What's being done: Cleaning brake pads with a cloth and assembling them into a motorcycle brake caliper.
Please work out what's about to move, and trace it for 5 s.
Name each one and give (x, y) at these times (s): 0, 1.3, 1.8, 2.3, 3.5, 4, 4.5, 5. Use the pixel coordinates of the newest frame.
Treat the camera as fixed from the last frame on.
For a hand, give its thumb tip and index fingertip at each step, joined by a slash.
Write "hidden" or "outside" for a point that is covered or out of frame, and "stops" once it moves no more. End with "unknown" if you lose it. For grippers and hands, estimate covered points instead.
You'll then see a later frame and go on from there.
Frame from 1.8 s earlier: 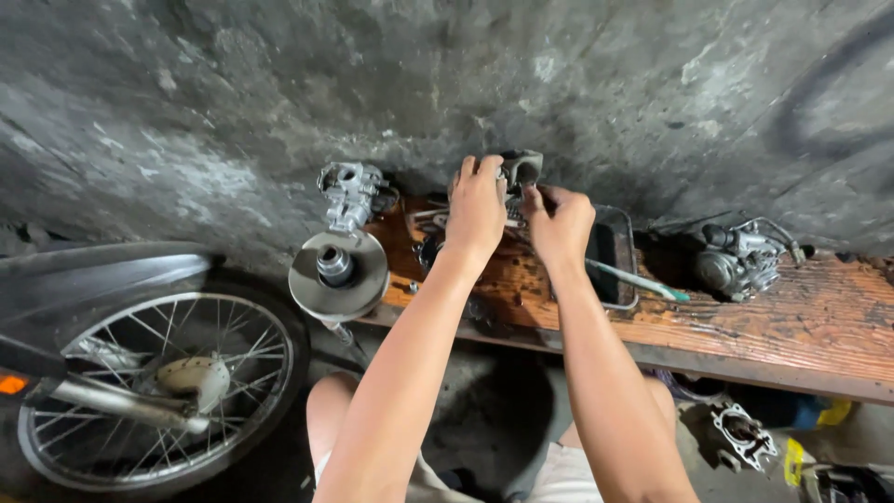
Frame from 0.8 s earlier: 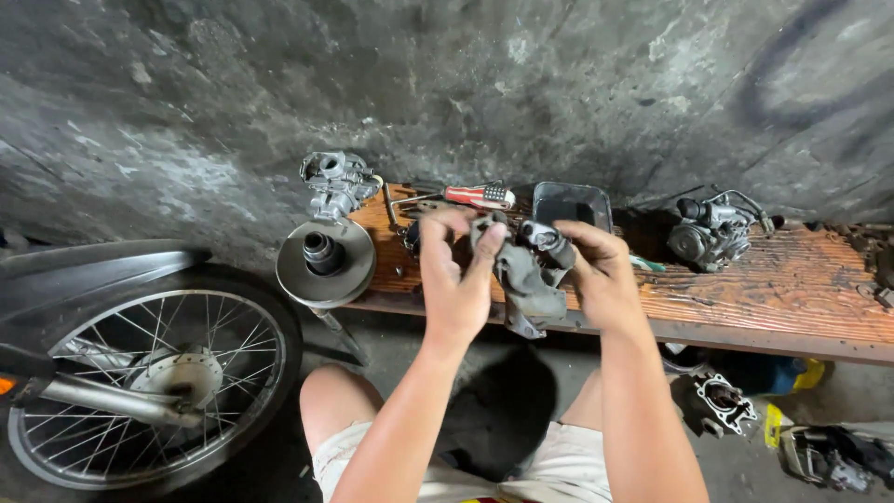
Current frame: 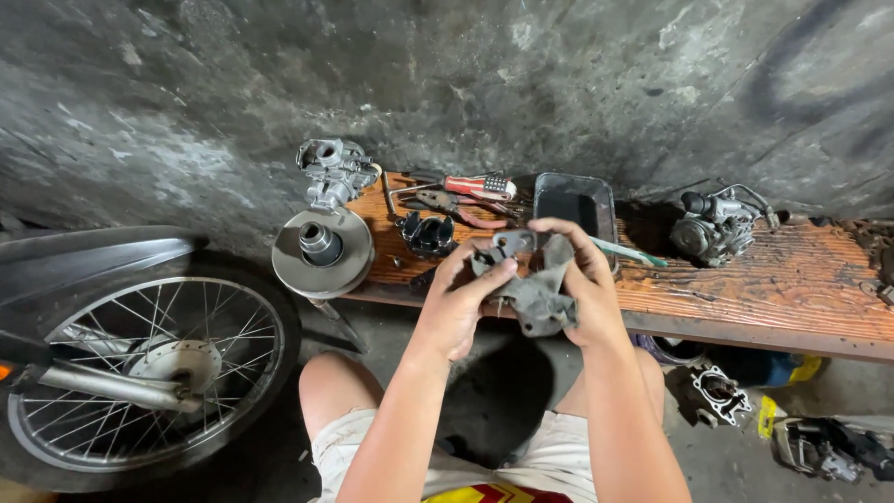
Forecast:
grey cleaning cloth: (542, 296) (538, 234) (557, 255) (563, 221) (541, 256) (531, 243) (568, 268) (587, 252)
metal caliper bracket with slide pins: (508, 247) (519, 249) (526, 253) (516, 248) (496, 241) (489, 241) (508, 253) (517, 230)
left hand: (517, 260)/(508, 249) (518, 279)/(489, 249) (538, 288)/(515, 242) (525, 287)/(506, 239) (508, 273)/(482, 228) (499, 273)/(470, 229) (476, 270)/(469, 216) (492, 232)/(479, 189)
right hand: (554, 239)/(532, 219) (573, 248)/(562, 228) (539, 258)/(549, 249) (589, 230)/(591, 224) (519, 257)/(522, 251) (508, 272)/(510, 263) (587, 233)/(579, 213) (566, 249)/(599, 238)

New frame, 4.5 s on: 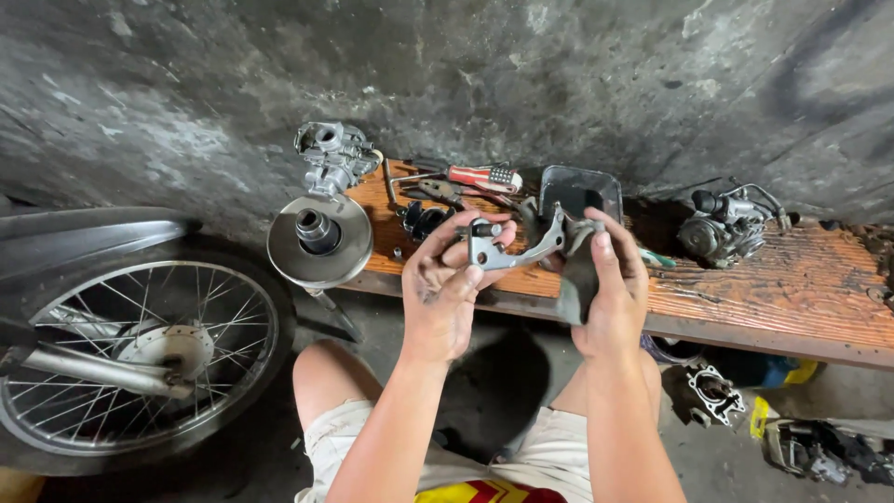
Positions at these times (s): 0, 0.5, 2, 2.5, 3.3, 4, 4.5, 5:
grey cleaning cloth: (576, 268) (597, 253) (570, 280) (548, 282) (548, 265) (548, 244) (534, 237) (537, 274)
metal caliper bracket with slide pins: (517, 251) (525, 228) (511, 250) (529, 251) (525, 285) (519, 265) (515, 254) (519, 225)
left hand: (483, 269)/(476, 212) (501, 230)/(487, 183) (547, 311)/(487, 191) (544, 353)/(530, 211) (508, 361)/(519, 225) (519, 314)/(522, 206) (507, 221)/(508, 191) (482, 216)/(505, 202)
right hand: (598, 233)/(590, 212) (575, 249)/(610, 239) (598, 245)/(586, 231) (549, 242)/(547, 232) (543, 240)/(550, 222) (532, 236)/(541, 230) (523, 238)/(527, 230) (547, 253)/(550, 242)

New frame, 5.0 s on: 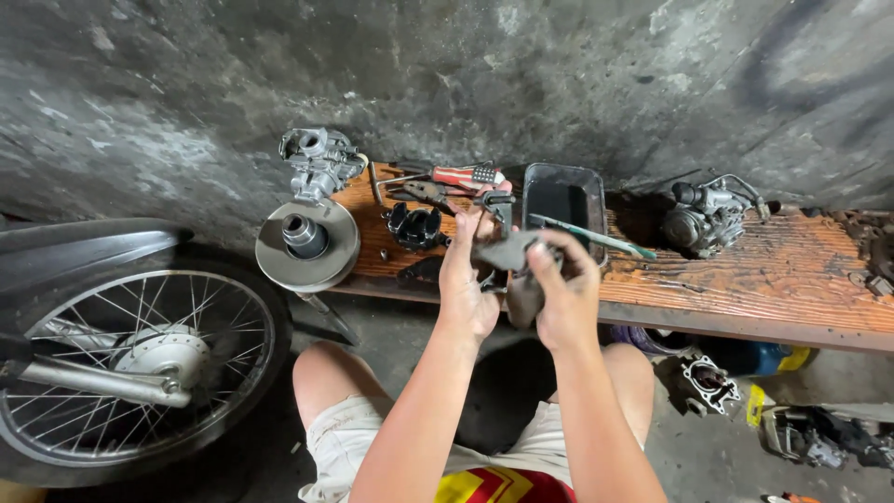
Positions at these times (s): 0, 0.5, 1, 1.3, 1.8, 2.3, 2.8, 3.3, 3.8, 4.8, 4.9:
grey cleaning cloth: (518, 268) (514, 211) (506, 265) (536, 272) (511, 258) (506, 266) (529, 293) (509, 268) (501, 249) (457, 119) (447, 141)
metal caliper bracket with slide pins: (499, 221) (497, 220) (494, 199) (501, 211) (508, 213) (503, 213) (496, 223) (492, 223) (483, 224) (336, 226) (335, 226)
left hand: (461, 214)/(486, 199) (450, 201)/(477, 172) (432, 181)/(468, 153) (441, 189)/(482, 162) (452, 198)/(489, 171) (445, 197)/(478, 171) (449, 203)/(473, 174) (449, 210)/(467, 180) (483, 235)/(458, 198) (314, 217)/(294, 206) (312, 215)/(289, 206)
right hand: (527, 247)/(530, 237) (511, 223)/(513, 202) (502, 284)/(490, 269) (560, 250)/(547, 236) (512, 263)/(499, 246) (493, 287)/(494, 271) (536, 269)/(523, 266) (492, 282)/(498, 270) (500, 242)/(507, 231) (491, 134)/(473, 123) (473, 156)/(465, 147)

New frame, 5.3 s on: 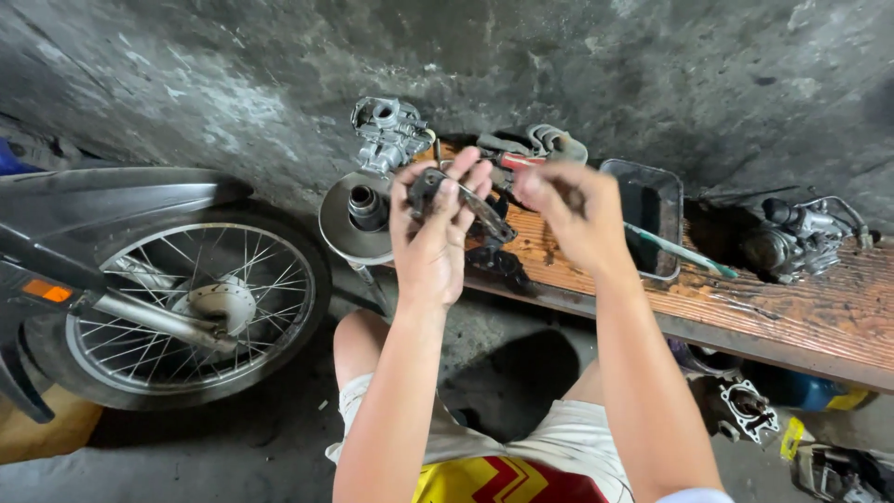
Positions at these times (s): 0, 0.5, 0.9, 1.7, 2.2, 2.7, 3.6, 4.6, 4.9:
metal caliper bracket with slide pins: (464, 200) (528, 201) (580, 193) (576, 212) (593, 203) (576, 214) (538, 227) (541, 211) (536, 215)
black brake caliper body: (489, 217) (489, 217) (489, 217) (491, 199) (513, 211) (523, 217) (515, 251) (517, 214) (512, 216)
left hand: (453, 183)/(437, 164) (540, 187)/(542, 160) (498, 245)/(473, 181) (506, 228)/(482, 146) (539, 248)/(483, 173) (532, 228)/(494, 215) (528, 191)/(532, 220) (496, 202)/(507, 214) (493, 203)/(508, 201)
right hand: (521, 181)/(514, 176) (535, 230)/(522, 226) (571, 209)/(566, 203) (562, 223)/(563, 222) (580, 215)/(575, 217) (527, 232)/(552, 241) (530, 253)/(563, 244) (539, 233)/(537, 206) (538, 237)/(536, 208)

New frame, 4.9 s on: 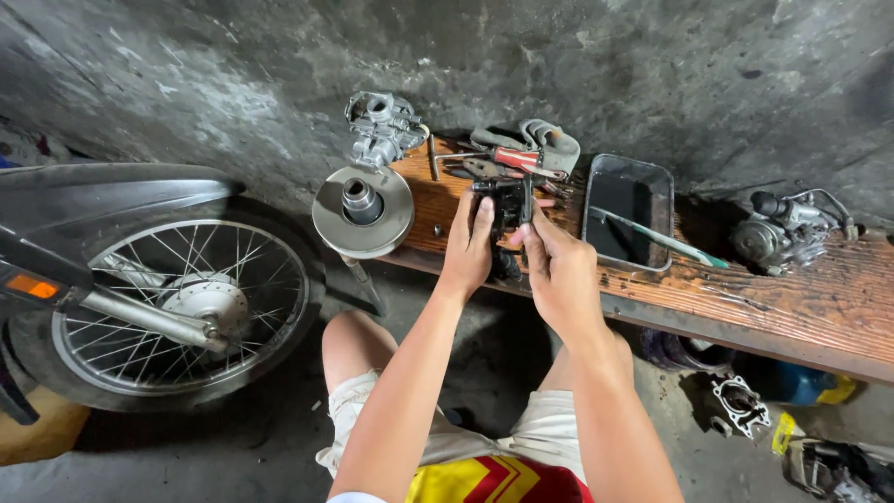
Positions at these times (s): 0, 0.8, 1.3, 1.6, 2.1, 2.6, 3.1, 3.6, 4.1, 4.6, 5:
grey cleaning cloth: (546, 142) (546, 142) (546, 142) (546, 142) (546, 142) (546, 142) (546, 142) (550, 132) (643, 166) (535, 253) (539, 248)
metal caliper bracket with slide pins: (528, 207) (524, 205) (520, 204) (521, 205) (521, 203) (508, 218) (492, 216) stops
black brake caliper body: (504, 205) (500, 204) (498, 200) (499, 201) (499, 201) (500, 208) (499, 197) (502, 198) (500, 199) (487, 205) (485, 202)
left hand: (486, 195)/(500, 193) (482, 188)/(496, 203) (485, 196)/(491, 179) (490, 194)/(497, 185) (490, 196)/(486, 173) (496, 194)/(501, 176) (502, 198)/(499, 185) (507, 197)/(502, 183) (498, 198)/(495, 179) (511, 208)/(500, 186) (503, 205)/(493, 183)
right hand: (530, 228)/(528, 200) (527, 221)/(531, 194) (526, 219)/(530, 192) (527, 224)/(530, 196) (528, 222)/(524, 190) (498, 234)/(515, 194) (562, 179)/(558, 151) (592, 131)/(592, 125) (726, 116)/(731, 109) (518, 181)/(521, 177) (518, 173)/(515, 167)

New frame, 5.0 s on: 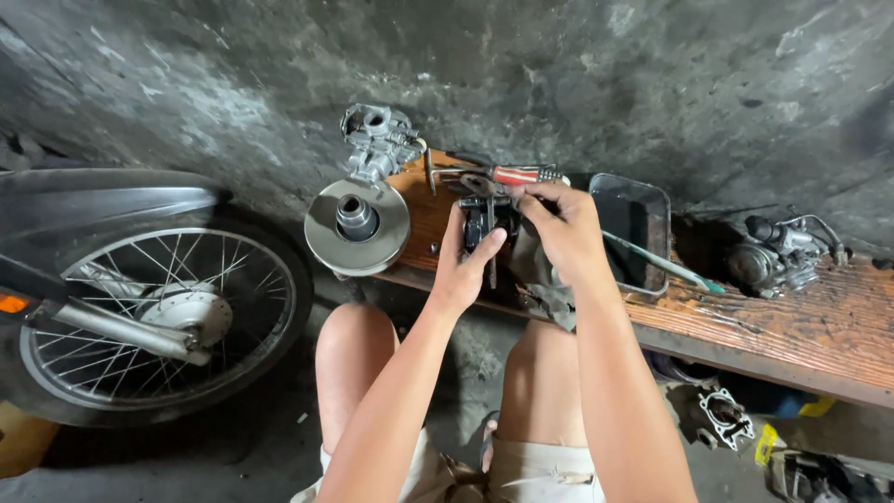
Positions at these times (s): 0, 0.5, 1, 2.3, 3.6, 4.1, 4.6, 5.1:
grey cleaning cloth: (542, 277) (537, 269) (551, 236) (553, 208) (554, 235) (556, 221) (554, 204) (555, 223)
metal caliper bracket with slide pins: (492, 235) (490, 233) (517, 187) (524, 182) (493, 224) (503, 228) (511, 221) (503, 222)
black brake caliper body: (485, 225) (486, 222) (496, 187) (509, 187) (520, 213) (524, 207) (528, 198) (518, 195)
left hand: (504, 229)/(493, 205) (503, 232)/(498, 211) (529, 201)/(509, 155) (544, 203)/(521, 155) (494, 201)/(494, 167) (509, 207)/(496, 166) (522, 206)/(502, 172) (518, 201)/(490, 168)
right hand: (519, 195)/(516, 189) (529, 212)/(509, 196) (536, 179)/(540, 140) (549, 187)/(550, 187) (562, 205)/(560, 205) (553, 213)/(550, 215) (527, 218)/(516, 193) (520, 226)/(518, 222)

